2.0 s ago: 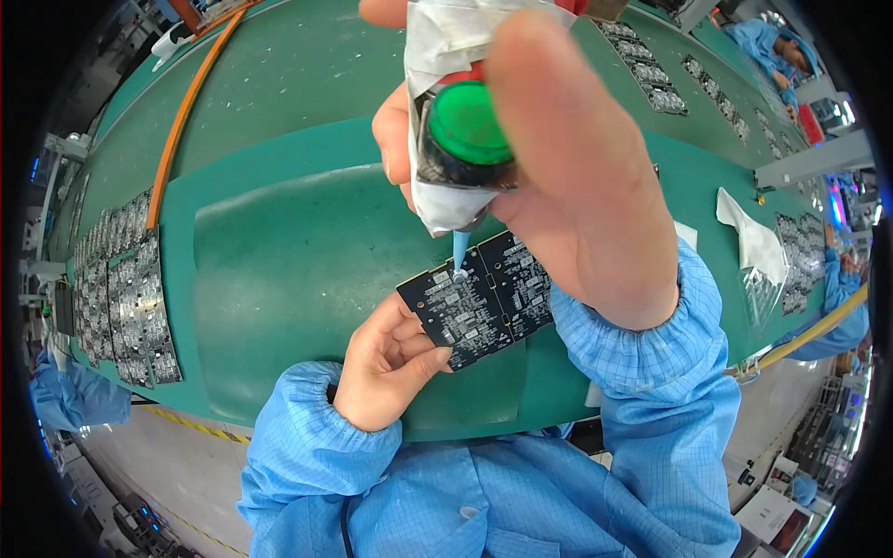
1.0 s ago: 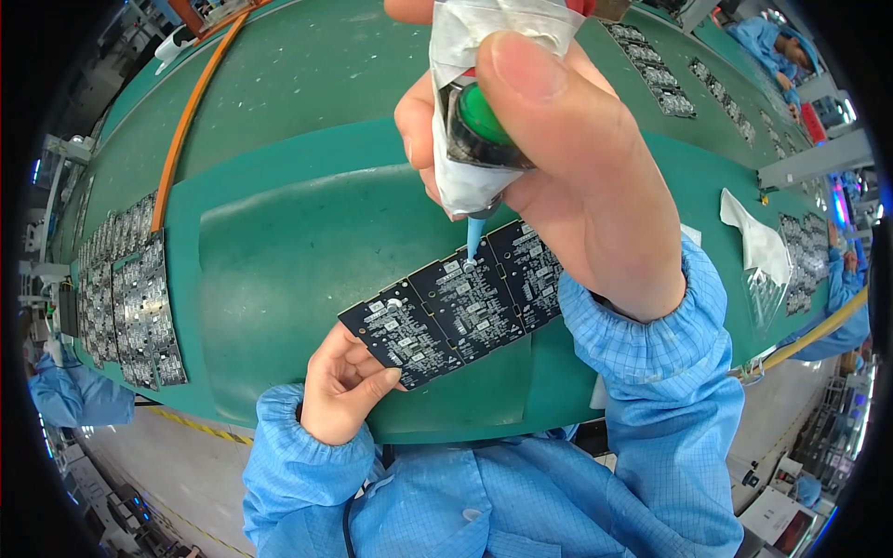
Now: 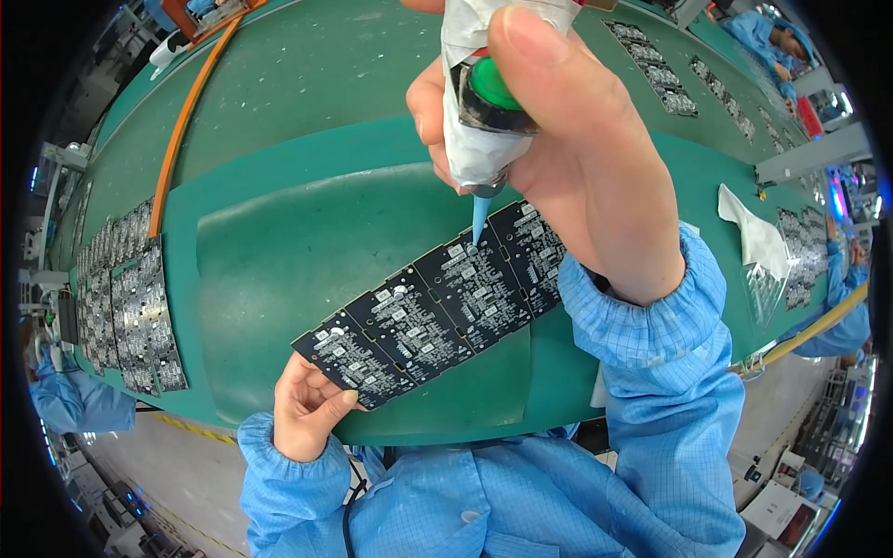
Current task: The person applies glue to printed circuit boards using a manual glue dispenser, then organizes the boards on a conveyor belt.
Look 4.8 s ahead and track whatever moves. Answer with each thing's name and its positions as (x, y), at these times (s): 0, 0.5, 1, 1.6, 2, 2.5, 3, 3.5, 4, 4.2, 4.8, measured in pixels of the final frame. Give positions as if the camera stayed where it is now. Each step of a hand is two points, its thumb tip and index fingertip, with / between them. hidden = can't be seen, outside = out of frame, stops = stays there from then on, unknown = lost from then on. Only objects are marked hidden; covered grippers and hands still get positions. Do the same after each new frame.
glue dispenser with green button: (500, 49) (499, 47) (511, 32) (504, 29) outside (690, 13) stops
black circuit board panel: (444, 307) (444, 306) (398, 326) (396, 327) (346, 202) (525, 27) (563, 29) stops
left hand: (355, 391)/(339, 345) (355, 393)/(340, 346) (322, 410)/(300, 357) (321, 409)/(301, 359) (266, 313)/(245, 259) (302, 120)/(311, 100) (355, 134)/(365, 117) (382, 135)/(393, 125) (388, 147)/(397, 145) (403, 149)/(411, 144) (395, 162)/(404, 155)
right hand: outside/(392, 35) outside/(388, 30) outside/(396, 30) outside/(401, 32) (499, 43)/(468, 14) (621, 60)/(608, 57) (643, 97)/(634, 96) (653, 99)/(642, 96) (657, 105)/(650, 104) (675, 116)/(666, 109) (670, 110)/(661, 103)

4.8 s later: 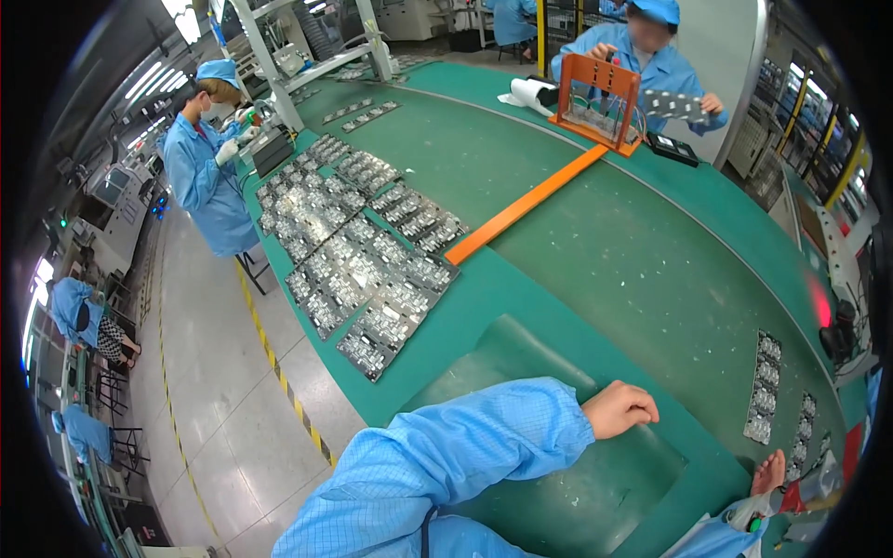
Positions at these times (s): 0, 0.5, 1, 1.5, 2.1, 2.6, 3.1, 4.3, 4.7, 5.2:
glue dispenser with green button: (788, 499) (788, 499) (788, 499) (788, 499) (795, 498) (765, 535) (722, 445) (712, 446) (717, 445) (720, 446)
black circuit board panel: (675, 106) (675, 106) (655, 227) (687, 287) (625, 429) (655, 448) (693, 506) (675, 503) (675, 501) (669, 470)
left hand: (644, 413)/(651, 413) (649, 409)/(650, 408) (616, 254)/(617, 207) (618, 306)/(619, 250) (514, 387)/(511, 347) (585, 395)/(596, 359) (650, 454)/(660, 431) (655, 455)/(664, 425) (646, 451)/(654, 415) (639, 444)/(648, 397)
right hand: (777, 457)/(777, 448) (779, 461)/(777, 451) (778, 457)/(776, 449) (776, 457)/(771, 450) (794, 459)/(792, 405) (771, 454)/(765, 398) (737, 503)/(742, 429) (741, 509)/(724, 427) (743, 499)/(739, 423) (752, 501)/(735, 426)

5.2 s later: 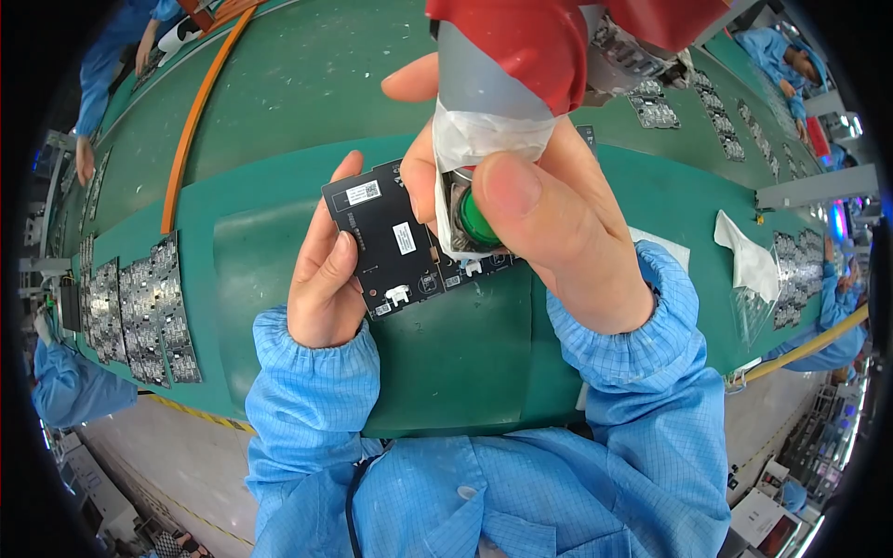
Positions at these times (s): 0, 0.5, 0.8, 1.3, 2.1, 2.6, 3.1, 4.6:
glue dispenser with green button: (495, 133) (504, 118) (501, 116) (501, 109) (506, 96) (490, 81) (472, 89) (644, 22)
black circuit board panel: (433, 227) (431, 223) (427, 225) (421, 228) (413, 226) (370, 235) (347, 242) (282, 274)
right hand: (586, 166)/(410, 74) (559, 138)/(427, 67) (627, 123)/(424, 63) (604, 117)/(422, 54) (547, 104)/(435, 47) (564, 77)/(425, 36) (464, 113)/(410, 41) (505, 46)/outside

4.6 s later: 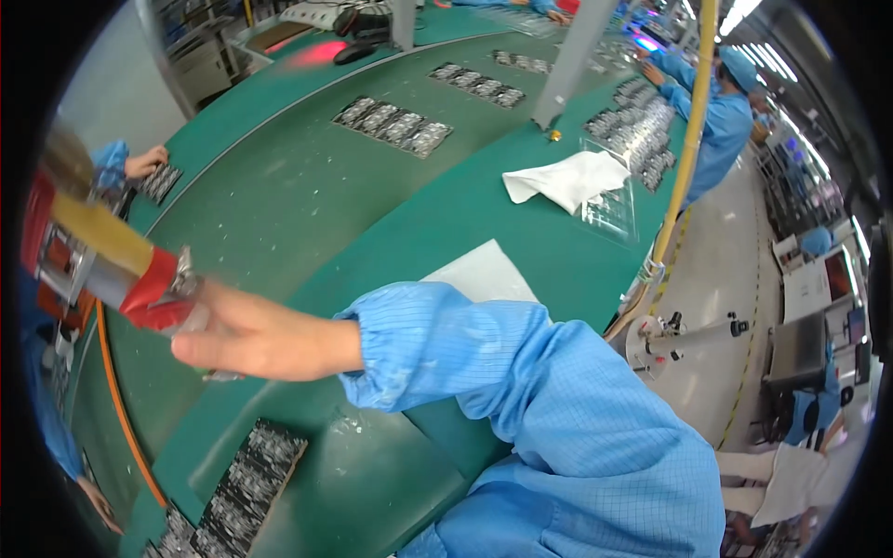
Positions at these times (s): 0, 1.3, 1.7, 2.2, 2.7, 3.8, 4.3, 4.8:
glue dispenser with green button: (174, 310) (196, 384) (193, 385) (190, 368) (191, 374) (195, 367) (199, 345) (194, 353)
black circuit board panel: (248, 491) (346, 373) (346, 379) (336, 393) (340, 401) (335, 438) (320, 454) (324, 471)
left hand: outside (356, 449)/(321, 407) (357, 451)/(324, 409) (338, 478)/(304, 439) (340, 483)/(307, 445) (337, 516)/(300, 484) (329, 529)/(292, 498) (330, 544)/(292, 515)
right hand: (178, 352)/(160, 294) (205, 413)/(167, 344) (202, 413)/(161, 344) (193, 396)/(155, 330) (196, 399)/(171, 350) (193, 385)/(171, 337) (184, 341)/(177, 320) (194, 372)/(179, 333)

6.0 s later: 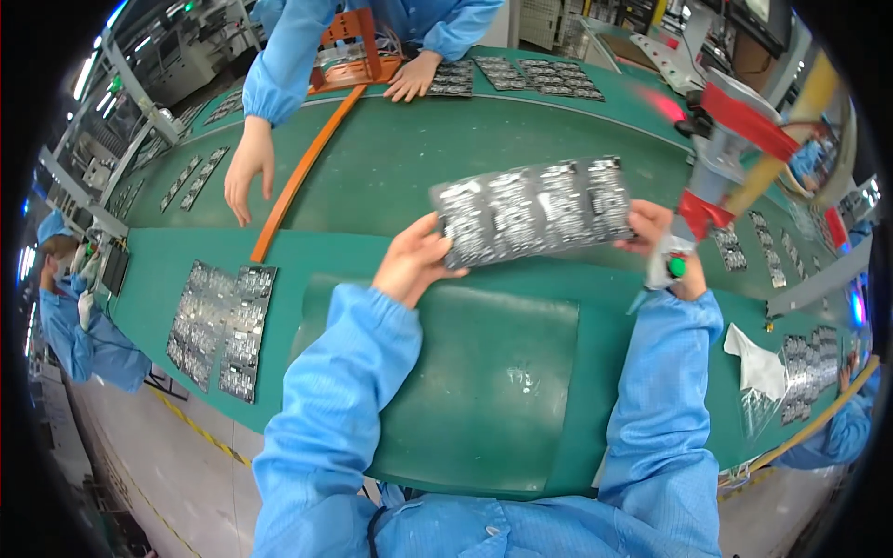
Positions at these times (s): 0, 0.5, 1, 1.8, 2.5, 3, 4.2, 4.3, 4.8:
black circuit board panel: (533, 212) (646, 198) stops
black circuit board panel: (187, 315) (187, 315) (187, 315) (158, 304) (216, 233) (253, 138) hidden hidden hidden
black circuit board panel: (209, 329) (209, 329) (209, 329) (209, 329) (209, 329) (209, 329) (254, 198) (294, 181) (331, 159)
left hand: (448, 238)/(454, 212) (458, 251)/(462, 232) (199, 385)/(193, 379) (142, 358)/(145, 356) (169, 238)/(174, 239) (203, 155)/(212, 158) (228, 235)/(231, 228) (263, 215)/(269, 207) (305, 195)/(313, 185)
right hand: (638, 218)/(626, 207) (686, 235)/(682, 241) (698, 233)/(695, 243) (658, 234)/(653, 237) (677, 239)/(674, 243) (693, 239)/(690, 236) (700, 245)/(696, 240) (694, 260)/(689, 259) (680, 299)/(674, 295)

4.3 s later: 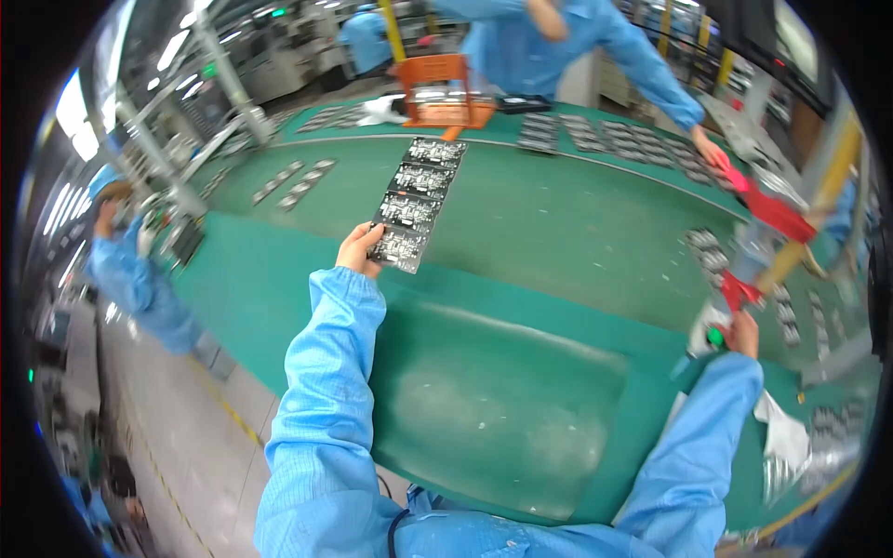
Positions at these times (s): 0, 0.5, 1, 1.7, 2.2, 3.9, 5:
black circuit board panel: (417, 204) (443, 191) (445, 123) (445, 123) hidden hidden hidden
left hand: (378, 227)/(383, 221) (415, 217)/(420, 210) (416, 197)/(431, 197) (491, 209)/(495, 210) (490, 213)/(490, 216) (588, 292)/(596, 321) unknown
right hand: (735, 309)/(730, 309) (720, 336)/(715, 332) (733, 323)/(730, 320) (752, 314)/(746, 305) (755, 314)/(748, 304) (743, 297)/(738, 294) (741, 293)/(735, 291)

